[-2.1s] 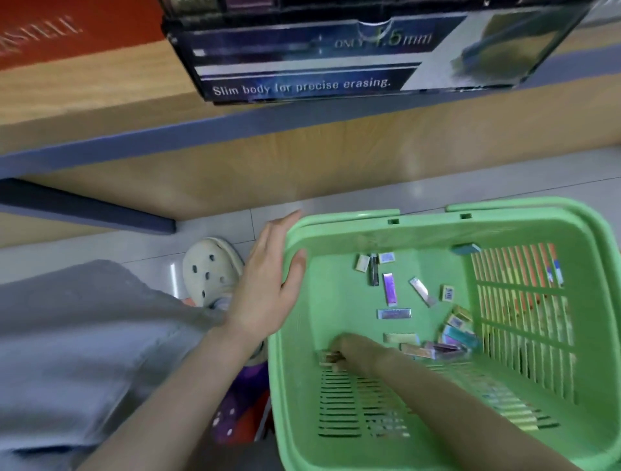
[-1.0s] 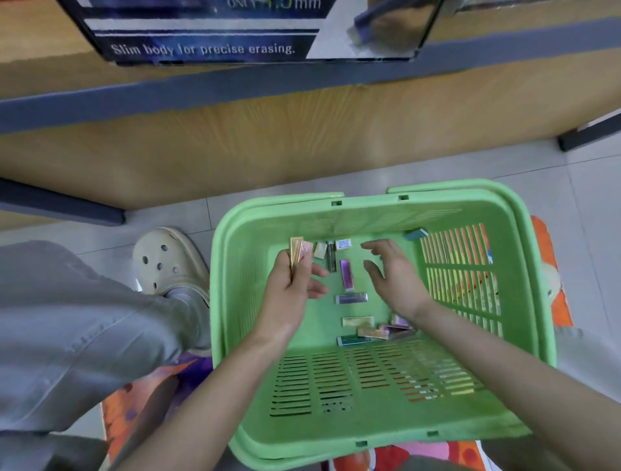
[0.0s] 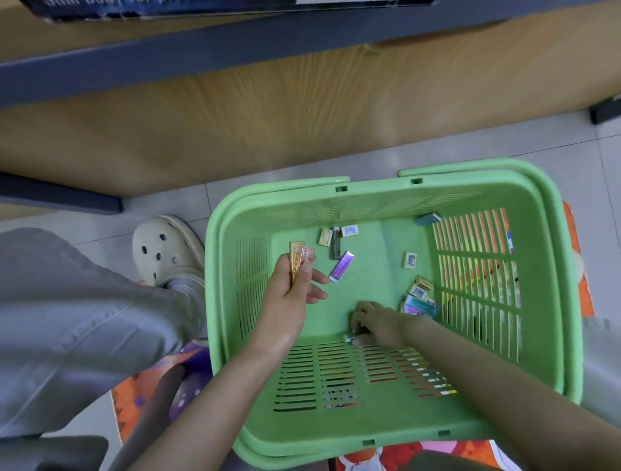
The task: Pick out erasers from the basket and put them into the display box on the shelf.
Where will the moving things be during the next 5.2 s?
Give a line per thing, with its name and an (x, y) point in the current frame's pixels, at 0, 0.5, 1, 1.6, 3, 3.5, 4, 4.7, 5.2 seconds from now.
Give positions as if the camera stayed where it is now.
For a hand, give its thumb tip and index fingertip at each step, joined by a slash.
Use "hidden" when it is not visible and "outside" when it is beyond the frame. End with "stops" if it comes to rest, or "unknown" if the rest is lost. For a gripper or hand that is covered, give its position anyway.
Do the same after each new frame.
bunch of metallic slim erasers: (299, 257) (290, 274) (302, 247) (306, 204) hidden hidden hidden hidden hidden
copper slim eraser: hidden hidden (342, 310) (402, 280) hidden hidden hidden hidden hidden
teal slim eraser: (355, 338) (361, 335) (311, 277) (303, 297) hidden hidden hidden hidden hidden
left hand: (308, 257)/(319, 256) (297, 273)/(307, 272) (304, 241)/(334, 241) (318, 203)/(343, 198) unknown
right hand: (351, 340)/(354, 328) (357, 320)/(366, 331) (318, 266)/(300, 247) (374, 201)/(388, 197) unknown

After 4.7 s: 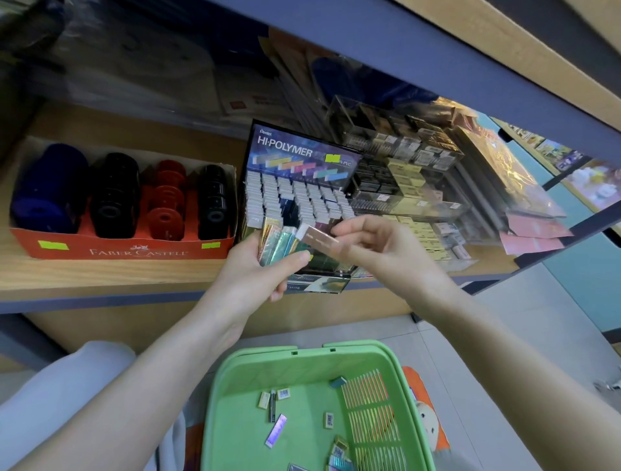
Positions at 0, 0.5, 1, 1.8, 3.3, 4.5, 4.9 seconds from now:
bunch of metallic slim erasers: (278, 243) (281, 243) (282, 245) (292, 252) (277, 238) (276, 232) (282, 233)
rose-gold slim eraser: (322, 242) (354, 210) (334, 226) hidden hidden hidden hidden
teal slim eraser: (290, 247) (291, 247) (292, 249) (308, 267) hidden hidden hidden
gold slim eraser: hidden hidden hidden hidden (289, 261) (342, 218) (340, 229)
left hand: (309, 253)/(297, 246) (313, 253)/(301, 249) (313, 255)/(302, 248) (317, 264)/(322, 252) (290, 243)/(300, 239) (286, 234)/(293, 244) (275, 239)/(291, 247)
right hand: (332, 249)/(331, 235) (357, 201)/(358, 210) (336, 220)/(330, 213) (316, 238)/(316, 247) (295, 239)/(296, 232) (349, 211)/(355, 209) (347, 220)/(348, 220)

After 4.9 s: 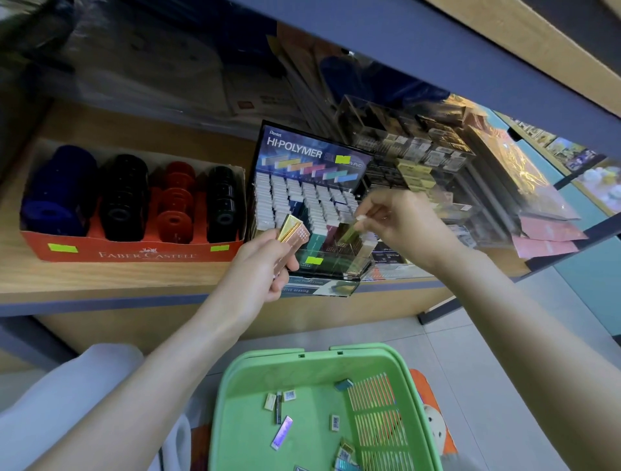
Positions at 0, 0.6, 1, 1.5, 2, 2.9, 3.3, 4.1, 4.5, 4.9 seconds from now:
rose-gold slim eraser: (297, 242) (310, 249) (311, 273) (360, 222) (351, 233) hidden hidden hidden hidden hidden
gold slim eraser: hidden (289, 239) (293, 234) (297, 235) (293, 234) (309, 259) (348, 262) (345, 241) stops
left hand: (285, 243)/(302, 251) (303, 245)/(315, 240) (296, 234)/(316, 245) (300, 235)/(320, 230) (289, 241)/(305, 239) (320, 261)/(303, 241) (332, 268)/(327, 258) (277, 242)/(289, 223) (289, 324)/(296, 305) (266, 379)/(271, 343)
right hand: (358, 222)/(358, 223) (333, 213)/(333, 219) (315, 282)/(317, 278) (354, 218)/(366, 219) (345, 231)/(354, 218) (329, 276)/(321, 261) (341, 266)/(343, 251) (342, 234)/(346, 223) (365, 291)/(363, 290) (329, 432)/(326, 404)

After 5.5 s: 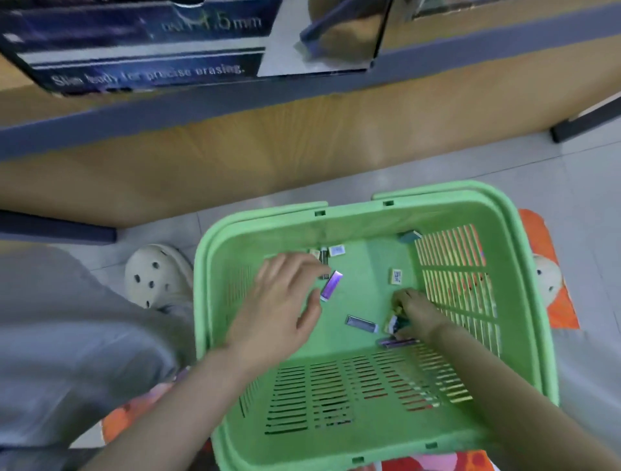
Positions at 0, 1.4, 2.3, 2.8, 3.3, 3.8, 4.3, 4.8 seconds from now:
bunch of pink, teal and yellow erasers: (399, 320) (332, 293) (323, 307) (322, 315) (315, 306) (310, 300) stops
grey slim eraser: (361, 323) (361, 323) (361, 323) (361, 323) (356, 329) (351, 334) (351, 314) (342, 265)
small yellow barcode eraser: (396, 277) (396, 277) (396, 277) (396, 277) (396, 277) (357, 326) (360, 310) (364, 266)
left hand: (318, 288)/(326, 265) (337, 264)/(345, 269) (335, 271)/(343, 281) (340, 285)/(339, 287) (327, 285)/(330, 292) (320, 276)/(324, 284) (321, 279)/(325, 291) (320, 275)/(327, 286)
right hand: (397, 336)/(394, 306) (368, 275)/(360, 253) (389, 346)/(398, 333) (380, 351)/(389, 353) (327, 316)/(321, 293) (362, 336)/(348, 306) (357, 317)/(360, 307) (341, 269)/(339, 265)

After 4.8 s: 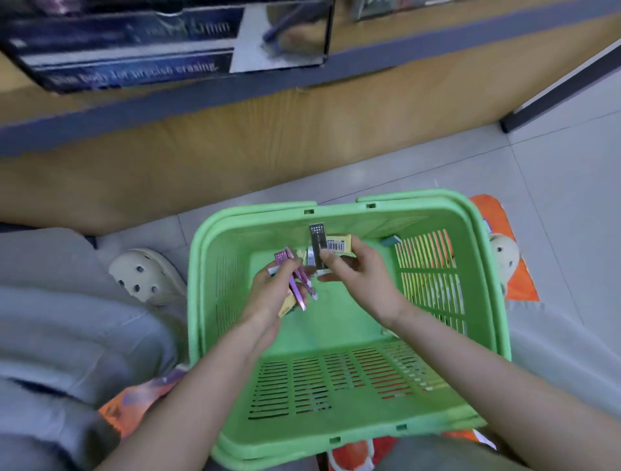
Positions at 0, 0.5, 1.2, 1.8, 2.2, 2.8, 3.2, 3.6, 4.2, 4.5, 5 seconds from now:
bunch of pink, teal and yellow erasers: (292, 284) (282, 265) (83, 105) outside outside outside outside hidden outside outside outside
grey slim eraser: (318, 247) (301, 219) hidden hidden hidden outside hidden hidden hidden hidden hidden
small yellow barcode eraser: (338, 245) (328, 233) hidden hidden hidden hidden hidden hidden outside outside hidden
left hand: (300, 261)/(307, 270) (291, 205)/(315, 229) outside outside outside outside outside unknown
right hand: (318, 252)/(317, 249) (306, 224)/(299, 215) unknown

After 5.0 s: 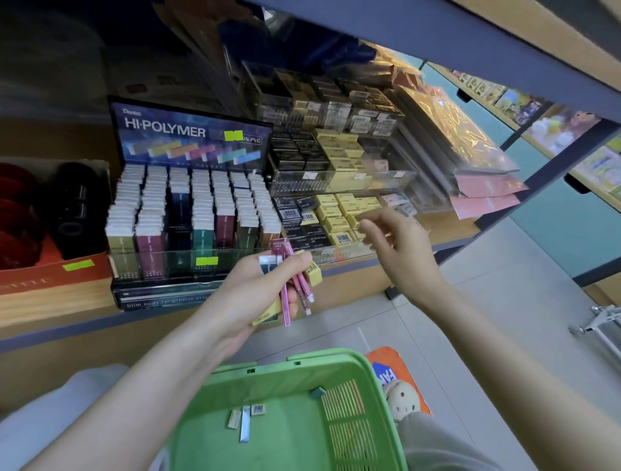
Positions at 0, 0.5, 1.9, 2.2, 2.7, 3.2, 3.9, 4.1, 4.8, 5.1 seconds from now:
bunch of pink, teal and yellow erasers: (285, 285) (278, 289) (242, 294) (170, 283) (91, 257) (85, 258) (103, 272) (105, 270) (101, 282) (105, 282)
small yellow eraser: (311, 273) (321, 261) (363, 237) hidden hidden hidden hidden hidden hidden hidden
pink slim eraser: hidden (295, 282) (264, 280) (249, 219) (229, 221) (227, 228) hidden hidden hidden hidden
pink slim eraser: hidden hidden (271, 311) (203, 296) (152, 259) (144, 248) (233, 194) (240, 220) (197, 236) hidden
pink slim eraser: hidden hidden hidden (165, 239) (85, 219) (73, 221) (106, 235) (115, 235) (146, 226) (154, 234)
left hand: (311, 254)/(312, 278) (305, 257)/(309, 279) (271, 252)/(275, 282) (195, 232)/(209, 251) (128, 216)/(135, 221) (117, 215)/(124, 215) (119, 217)/(137, 228) (122, 224)/(132, 235) (141, 230)/(148, 238) (149, 236)/(151, 238)
right hand: (362, 222)/(354, 221) (329, 261)/(319, 254) (261, 297)/(264, 288) (268, 228)/(265, 232) (239, 203)/(235, 208) (230, 217)/(225, 208) (250, 187)/(248, 187) (250, 211)/(253, 200) (182, 192)/(185, 204) (174, 223)/(171, 221)

